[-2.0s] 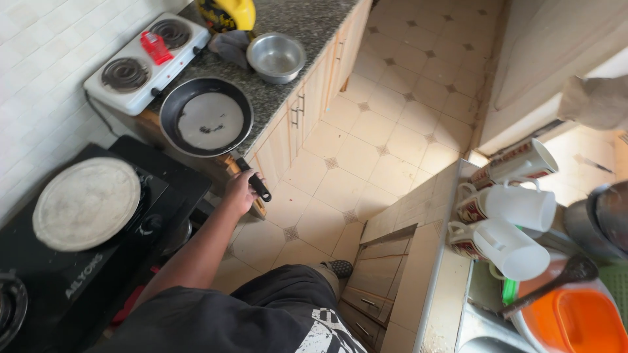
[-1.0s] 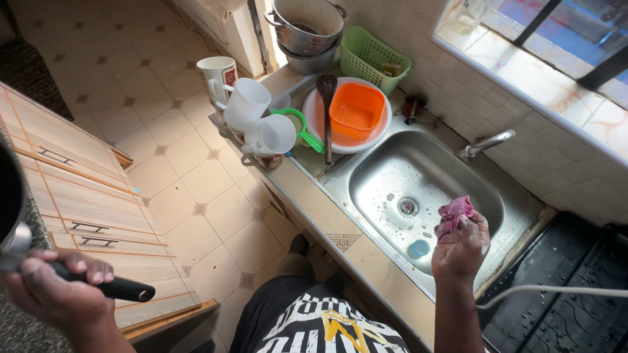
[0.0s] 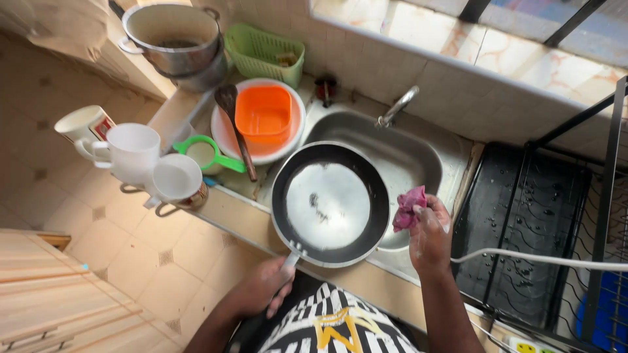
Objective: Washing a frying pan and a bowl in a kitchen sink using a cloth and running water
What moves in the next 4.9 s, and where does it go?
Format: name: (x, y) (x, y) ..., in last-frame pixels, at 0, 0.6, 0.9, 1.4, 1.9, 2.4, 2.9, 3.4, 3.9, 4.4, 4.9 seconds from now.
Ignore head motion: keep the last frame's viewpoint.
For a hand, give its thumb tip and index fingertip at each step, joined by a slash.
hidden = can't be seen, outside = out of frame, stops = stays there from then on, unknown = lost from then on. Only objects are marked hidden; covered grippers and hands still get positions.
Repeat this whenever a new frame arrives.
black frying pan: (331, 204) (360, 175) (363, 175) (363, 174) (349, 170) (355, 168) (357, 173) stops
pink dish cloth: (409, 209) (391, 206) (391, 198) (342, 193) (368, 165) (322, 180) (360, 176) (360, 176) (360, 176) (354, 173) (339, 150)
metal tap handle: (387, 118) (387, 118) (387, 118) (387, 118) (387, 118) (387, 118) (387, 118) (391, 119) (389, 121) (395, 103) (395, 103)
left hand: (293, 268)/(288, 281) (334, 216)/(333, 225) (341, 211)/(340, 219) (329, 222)/(333, 214) (324, 219)/(329, 213) stops
right hand: (418, 207)/(418, 199) (390, 204)/(390, 196) (381, 202)/(381, 195) (338, 201)/(337, 200) (365, 167)/(365, 171) (323, 191)/(322, 188) (383, 127)/(376, 131) (382, 114)/(377, 119) (385, 127)/(376, 125) (354, 168)/(354, 170) (334, 162)/(330, 159)

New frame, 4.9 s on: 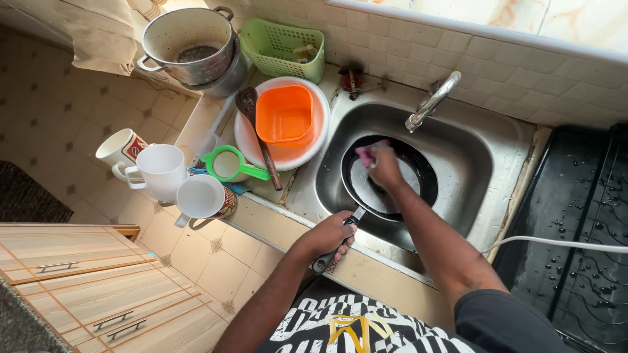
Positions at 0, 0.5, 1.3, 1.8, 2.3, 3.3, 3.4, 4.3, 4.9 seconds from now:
black frying pan: (389, 178) (385, 176) (383, 171) (383, 173) (383, 173) (379, 175) (377, 174) stops
pink dish cloth: (367, 154) (386, 205) (365, 195) (370, 166) (404, 160) (399, 158) (383, 151) (393, 161) (372, 155)
right hand: (365, 161)/(361, 158) (392, 207)/(388, 207) (366, 204)/(366, 200) (371, 176)/(370, 172) (402, 167)/(400, 166) (399, 162)/(399, 162) (382, 157)/(383, 154) (403, 165)/(402, 165) (379, 162)/(383, 164)

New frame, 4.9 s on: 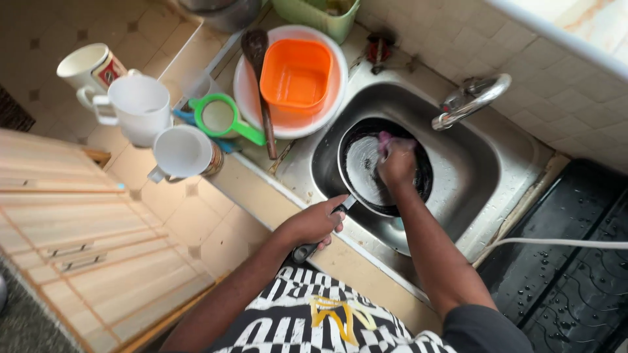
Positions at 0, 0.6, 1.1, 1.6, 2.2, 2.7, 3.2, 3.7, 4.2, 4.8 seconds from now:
black frying pan: (383, 167) (385, 171) (383, 167) (379, 166) (383, 167) (384, 167) (381, 170) (383, 170) (377, 171) (379, 180)
pink dish cloth: (385, 143) (349, 147) (393, 189) (358, 148) (396, 162) (380, 196) (386, 131) (349, 173) (379, 129) (411, 189)
right hand: (385, 149)/(389, 151) (350, 159)/(351, 151) (398, 195)/(392, 195) (362, 157)/(359, 152) (396, 165)/(396, 165) (381, 206)/(383, 204) (381, 134)/(384, 136) (347, 183)/(345, 177) (373, 124)/(375, 127) (414, 194)/(414, 190)

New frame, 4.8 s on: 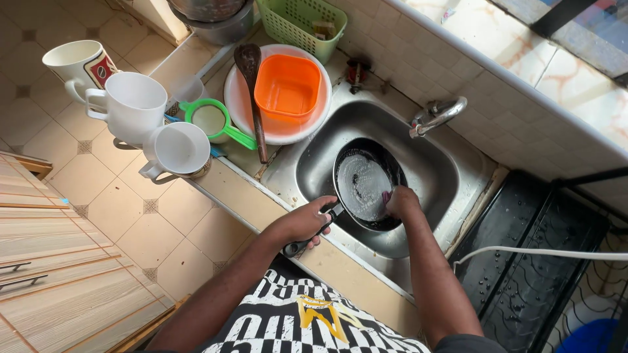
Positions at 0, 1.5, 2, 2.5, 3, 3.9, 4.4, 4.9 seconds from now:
black frying pan: (369, 183) (375, 184) (375, 191) (372, 180) (370, 181) (393, 210) (397, 180) (373, 213)
pink dish cloth: (388, 198) (345, 172) (386, 213) (420, 201) (410, 198) (431, 156) (374, 192) (373, 145)
left hand: (326, 215)/(333, 202) (328, 217)/(335, 208) (328, 214)/(339, 211) (328, 212)/(338, 208) (336, 229)/(337, 211) (353, 254)/(359, 233) (362, 254)/(362, 237) (353, 263)/(353, 244)
right hand: (391, 202)/(390, 199) (342, 179)/(342, 176) (384, 218)/(386, 214) (419, 203)/(422, 202) (409, 197)/(406, 195) (425, 159)/(426, 151) (371, 198)/(370, 197) (369, 147)/(371, 154)

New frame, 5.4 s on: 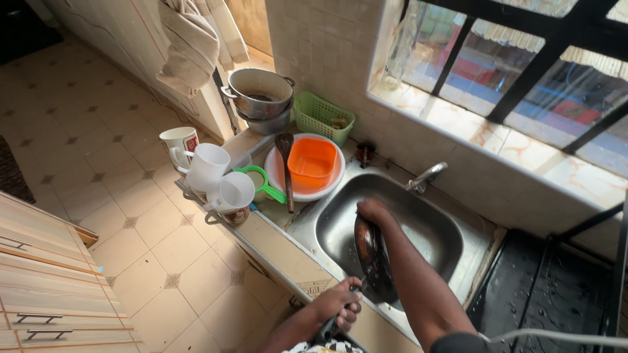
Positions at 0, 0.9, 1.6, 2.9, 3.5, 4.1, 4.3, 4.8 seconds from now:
black frying pan: (372, 257) (379, 256) (375, 254) (369, 242) (362, 236) (360, 238) (357, 242) (353, 245)
pink dish cloth: hidden hidden (403, 242) (351, 237) (362, 247) hidden hidden hidden
left hand: (361, 298)/(359, 289) (357, 300)/(361, 285) (355, 295)/(358, 284) (352, 294)/(353, 280) (350, 290)/(354, 275) (346, 288)/(350, 273) (345, 290)/(349, 275) (343, 289)/(348, 280)
right hand: (359, 206)/(360, 214) (335, 227)/(340, 228) (399, 243)/(401, 245) (352, 243)/(356, 248) (358, 252)/(366, 261) (336, 235)/(349, 245) (330, 220)/(343, 232) (360, 225)/(369, 223)

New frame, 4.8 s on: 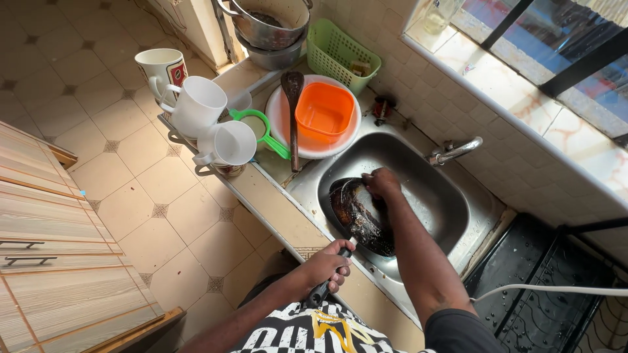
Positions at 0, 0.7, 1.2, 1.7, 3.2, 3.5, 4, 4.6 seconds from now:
black frying pan: (362, 216) (372, 214) (372, 215) (373, 216) (374, 210) stops
pink dish cloth: hidden (400, 217) (404, 199) (402, 189) (405, 230) (403, 243) (398, 241) (380, 247)
left hand: (346, 261)/(352, 252) (351, 257)/(358, 251) (352, 258)/(357, 252) (353, 259)/(358, 254) (356, 254)/(359, 246) stops
right hand: (363, 184)/(373, 183) (398, 210)/(397, 226) (419, 188)/(408, 190) (416, 186)/(408, 181) (410, 231)/(414, 223) (398, 242)/(400, 233) (394, 242)/(394, 235) (381, 250)/(380, 243)

